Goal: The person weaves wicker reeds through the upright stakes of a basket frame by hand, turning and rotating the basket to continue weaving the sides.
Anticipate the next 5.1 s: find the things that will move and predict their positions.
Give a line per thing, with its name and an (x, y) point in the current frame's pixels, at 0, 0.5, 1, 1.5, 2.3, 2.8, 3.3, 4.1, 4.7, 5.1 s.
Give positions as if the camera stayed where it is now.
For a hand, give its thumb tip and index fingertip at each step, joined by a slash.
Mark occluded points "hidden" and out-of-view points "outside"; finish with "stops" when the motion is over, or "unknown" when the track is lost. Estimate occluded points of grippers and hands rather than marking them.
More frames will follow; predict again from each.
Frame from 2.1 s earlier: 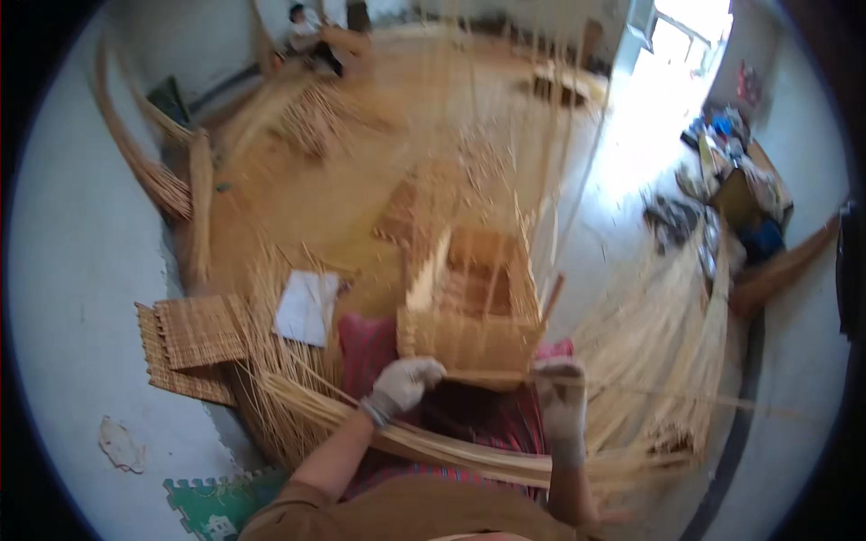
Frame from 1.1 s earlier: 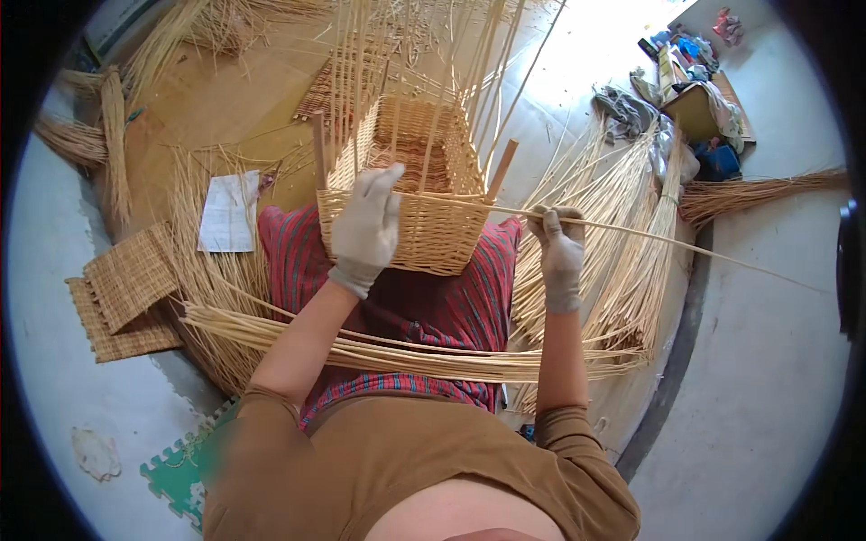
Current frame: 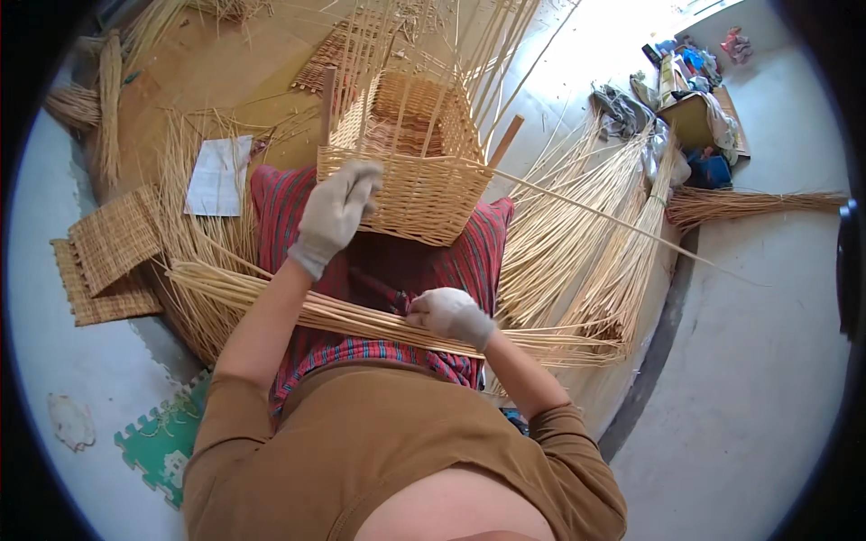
wicker basket with upright stakes: (406, 162) (400, 155) (407, 158) (411, 155) (415, 157) (404, 157) (384, 155) (411, 154) stops
long wicker reed: (595, 212) (602, 209) (602, 209) (618, 221) (595, 190) (617, 208) hidden hidden hidden hidden
long wicker reed: (433, 326) (518, 239) (544, 227) (572, 233) (595, 221) (562, 182) (509, 177) hidden hidden hidden
long wicker reed: hidden hidden hidden hidden hidden hidden hidden hidden (402, 280) (488, 252)
left hand: (369, 178)/(377, 160) (366, 222)/(369, 214) (351, 168)/(349, 131) (423, 167)/(416, 171) (422, 164)/(411, 176) (408, 126)/(403, 131) (456, 158)/(452, 162) (120, 269)/(114, 280) (377, 258)/(379, 243) (377, 230)/(378, 225)
right hand: (416, 304)/(417, 302) (448, 230)/(450, 207) (520, 204)/(521, 204) (510, 201)/(516, 203) (506, 131)/(525, 116) (547, 180)/(560, 177) (501, 106)/(502, 94) (426, 326)/(424, 313) (430, 288)/(433, 283) (440, 249)/(440, 237)

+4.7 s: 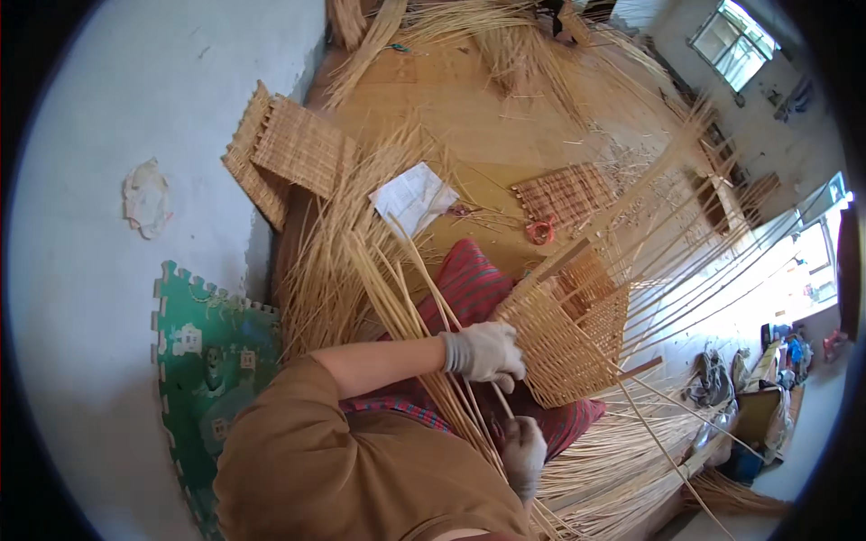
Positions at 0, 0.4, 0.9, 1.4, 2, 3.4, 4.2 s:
long wicker reed: (506, 406) (580, 433) (622, 450) (607, 447) (595, 437) (607, 404) (647, 285)
left hand: (511, 380)/(519, 371) (527, 363)/(530, 360) (508, 333)/(511, 328) (502, 341)/(498, 336) (501, 340)/(499, 336) (550, 285)/(555, 270) (571, 309)/(556, 312)
right hand: (515, 425)/(518, 424) (548, 407)/(554, 399) (592, 410)/(599, 408) (573, 407)/(573, 407) (570, 411)/(573, 409) (599, 408)/(604, 407) (655, 292)/(670, 280)

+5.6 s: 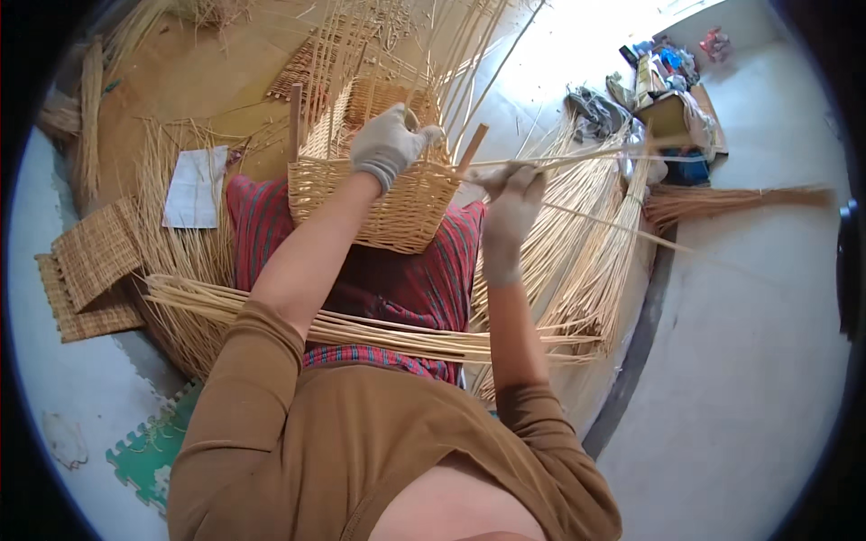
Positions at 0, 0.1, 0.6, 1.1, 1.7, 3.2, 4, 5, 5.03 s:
long wicker reed: hidden hidden (387, 299) (462, 218) (371, 355) (308, 37) (492, 186) (450, 79) (442, 74)
left hand: (440, 130)/(412, 125) (437, 137)/(410, 123) (280, 266)/(285, 257) (290, 210)/(302, 193) (304, 177)/(301, 151) (340, 161)/(326, 157) (354, 157)/(328, 154) (400, 153)/(390, 164) (402, 149)/(390, 162)
right hand: (535, 169)/(519, 166) (543, 174)/(526, 169) (415, 304)/(419, 301) (374, 238)/(344, 232) (283, 275)/(277, 253) (350, 90)/(332, 41) (464, 183)/(455, 173) (443, 98)/(458, 65) (437, 82)/(449, 43)

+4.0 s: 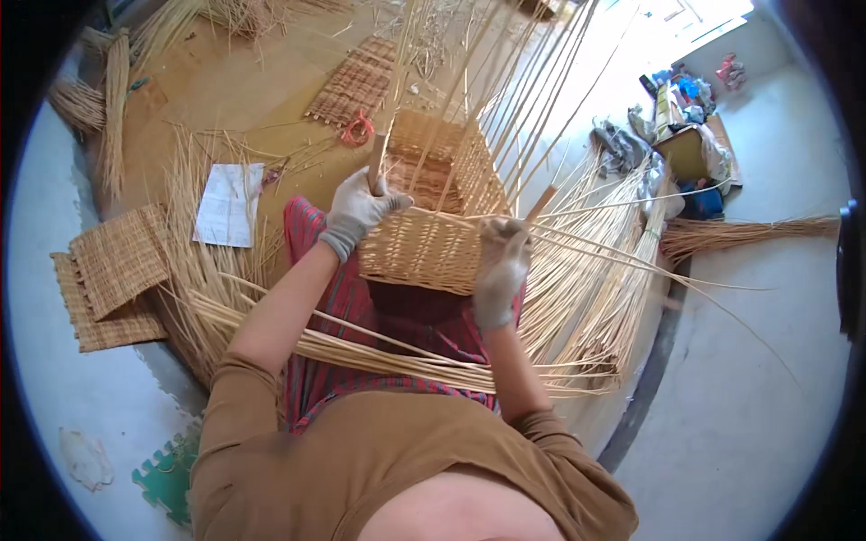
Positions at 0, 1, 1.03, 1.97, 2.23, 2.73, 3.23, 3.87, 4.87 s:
wicker basket with upright stakes: (436, 206) (434, 206) (434, 206) (428, 202) (419, 205) (435, 209) (424, 209) (426, 200) (463, 212)
long wicker reed: (541, 238) (505, 129) (497, 124) (555, 142) (611, 201) (592, 220) (450, 214) hidden hidden
left hand: (408, 200)/(382, 195) (452, 198)/(438, 206) (454, 195)/(438, 204) (487, 201)/(478, 192) (495, 202)/(482, 202) (514, 237)/(538, 195) (460, 223)/(501, 190) (562, 153)/(556, 125) (487, 228)/(469, 227)
right hand: (516, 234)/(507, 224) (499, 150)/(517, 120) (494, 133)/(510, 96) (561, 162)/(564, 149) (602, 184)/(608, 175) (585, 210)/(589, 201) (504, 239)/(512, 207) (499, 197)/(517, 199) (466, 287)/(445, 270)

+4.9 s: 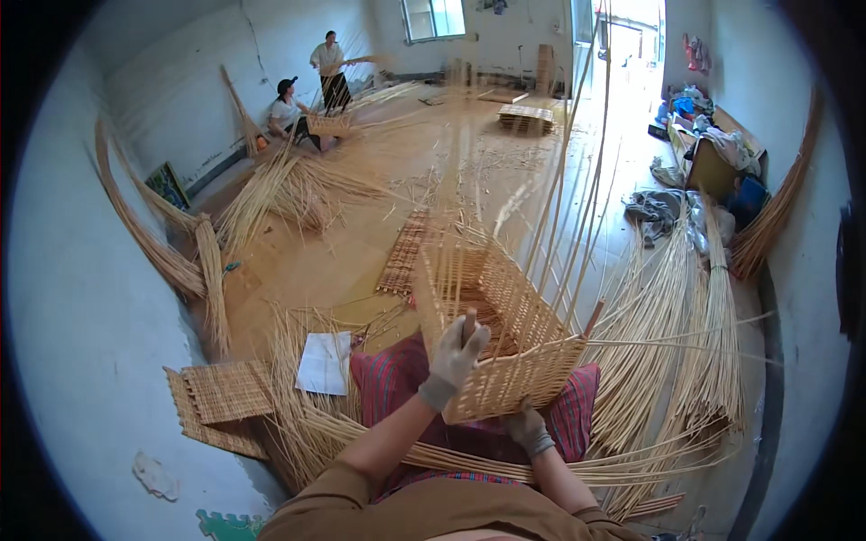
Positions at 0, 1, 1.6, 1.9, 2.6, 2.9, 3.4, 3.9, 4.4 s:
wicker basket with upright stakes: (498, 331) (442, 326) (441, 330) (441, 333) (438, 327) (436, 334) (442, 327) (447, 326) (451, 330)
long wicker reed: hidden hidden hidden hidden hidden hidden (520, 459) (593, 327) (624, 337)
left hand: (487, 329)/(482, 334) (515, 363)/(516, 324) unknown
right hand: (528, 396)/(509, 388) (546, 350)/(537, 350) (654, 382)/(626, 369) (676, 380)/(644, 367) (466, 365)/(470, 360) (441, 431)/(454, 409) (511, 460)/(516, 460) (555, 345)/(558, 331) (621, 332)/(622, 331)

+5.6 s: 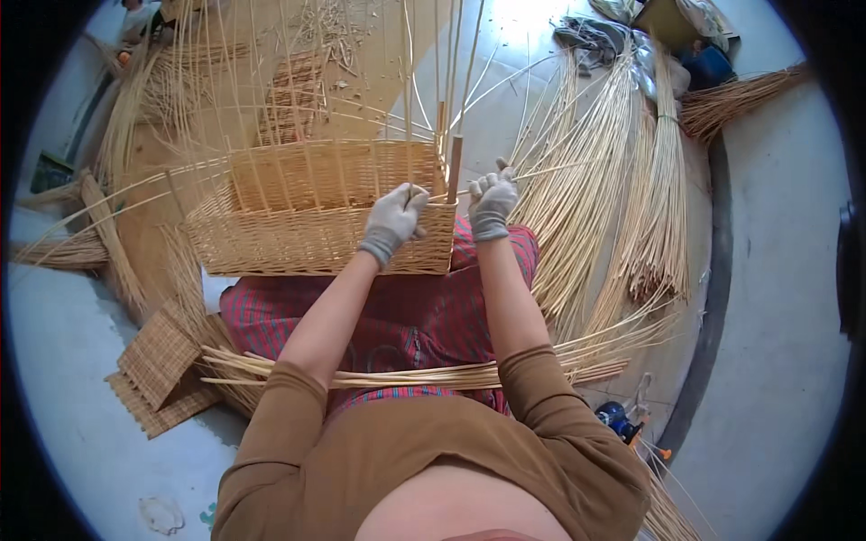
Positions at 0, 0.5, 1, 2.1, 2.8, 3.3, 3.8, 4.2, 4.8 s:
wicker basket with upright stakes: (325, 210) (329, 217) (316, 215) (314, 225) (315, 213) (308, 217) (321, 214) stops
long wicker reed: (521, 176) (524, 174) (330, 228) hidden hidden hidden hidden hidden hidden
long wicker reed: hidden hidden hidden hidden hidden hidden (426, 315) (518, 234) (564, 218)
left hand: (424, 200)/(422, 191) (456, 215)/(448, 164) (400, 193)/(410, 184) (514, 200)/(515, 158) (372, 287)/(359, 250) (371, 282)/(358, 252) (371, 287)/(371, 277) (361, 265)/(366, 264) (352, 211)/(345, 187)
right hand: (511, 169)/(502, 159) (518, 172)/(499, 162) (412, 203)/(409, 187) (460, 171)/(466, 165) (467, 180)/(468, 176) (432, 287)/(423, 271) (452, 327)/(457, 320) (438, 265)/(439, 243) (547, 207)/(549, 205)

